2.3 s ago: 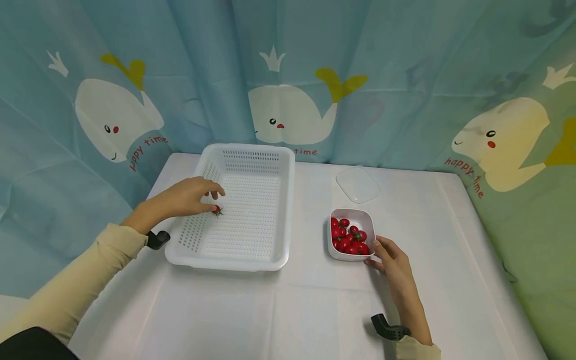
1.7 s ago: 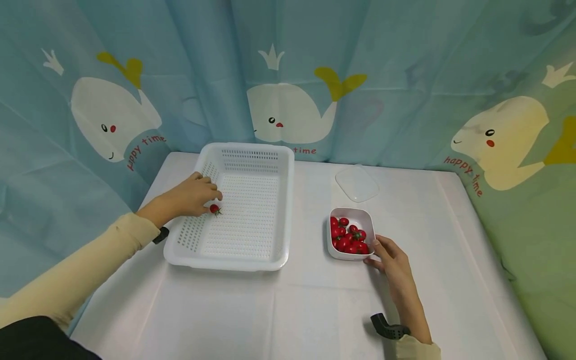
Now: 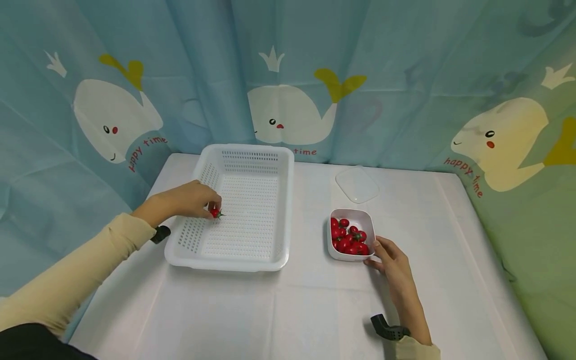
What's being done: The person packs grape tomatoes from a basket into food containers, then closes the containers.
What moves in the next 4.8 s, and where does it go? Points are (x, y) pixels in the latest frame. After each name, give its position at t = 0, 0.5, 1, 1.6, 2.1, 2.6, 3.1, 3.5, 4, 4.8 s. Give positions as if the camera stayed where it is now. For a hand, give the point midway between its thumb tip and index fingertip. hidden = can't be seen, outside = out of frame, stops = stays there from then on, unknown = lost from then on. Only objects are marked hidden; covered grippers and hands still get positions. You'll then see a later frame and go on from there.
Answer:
red grape tomato with green stem: (215, 212) (229, 209) (257, 213) (289, 209) (314, 207) (334, 219) (346, 219) (355, 225) (351, 231) (352, 231)
left hand: (214, 218) (228, 213) (257, 217) (289, 213) (314, 210) (334, 223) (346, 223) (354, 228) (346, 235) (350, 225)

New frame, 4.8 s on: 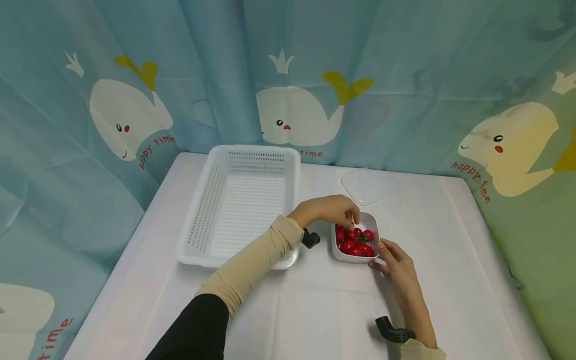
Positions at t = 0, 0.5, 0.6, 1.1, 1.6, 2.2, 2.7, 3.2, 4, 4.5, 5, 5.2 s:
clear plastic container lid: (363, 187) (363, 187) (363, 187) (364, 187) (365, 187) (365, 189) (366, 192) (367, 190) (367, 182) (365, 189) (366, 203) (364, 209)
left hand: (355, 227) (356, 197) (354, 193) (345, 183) (344, 180) (349, 186) (347, 183) (348, 184) (347, 181) (344, 189) (341, 208) (339, 213)
right hand: (379, 242) (380, 236) (380, 233) (384, 206) (390, 192) (384, 188) (384, 193) (384, 193) (386, 192) (384, 197) (384, 208) (382, 213)

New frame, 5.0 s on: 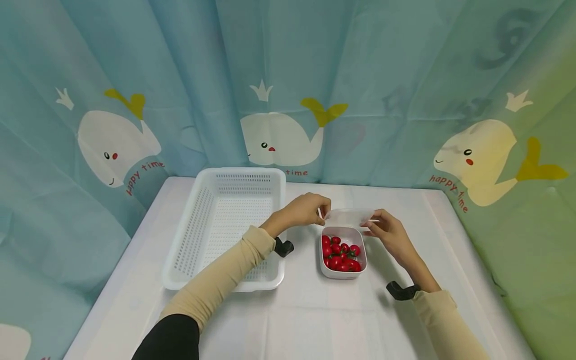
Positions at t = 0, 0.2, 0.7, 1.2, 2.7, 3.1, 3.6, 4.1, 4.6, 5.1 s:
clear plastic container lid: (348, 217) (347, 222) (345, 240) (344, 248) stops
left hand: (325, 222) (323, 228) (319, 238) (322, 243) (330, 238) (325, 236) (324, 234) (330, 225) stops
right hand: (367, 221) (365, 225) (365, 237) (363, 244) (361, 235) (359, 237) (360, 237) (358, 229) stops

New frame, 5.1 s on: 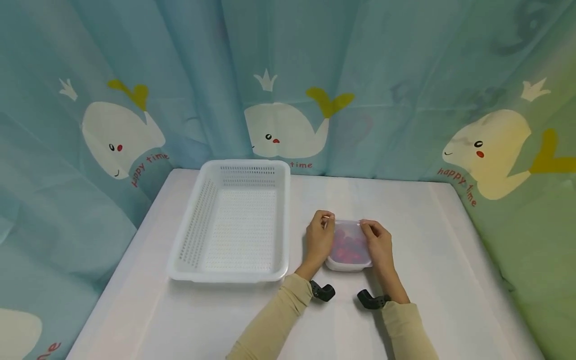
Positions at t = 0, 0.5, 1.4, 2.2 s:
left hand: (335, 217) (333, 216) (334, 231) (339, 230)

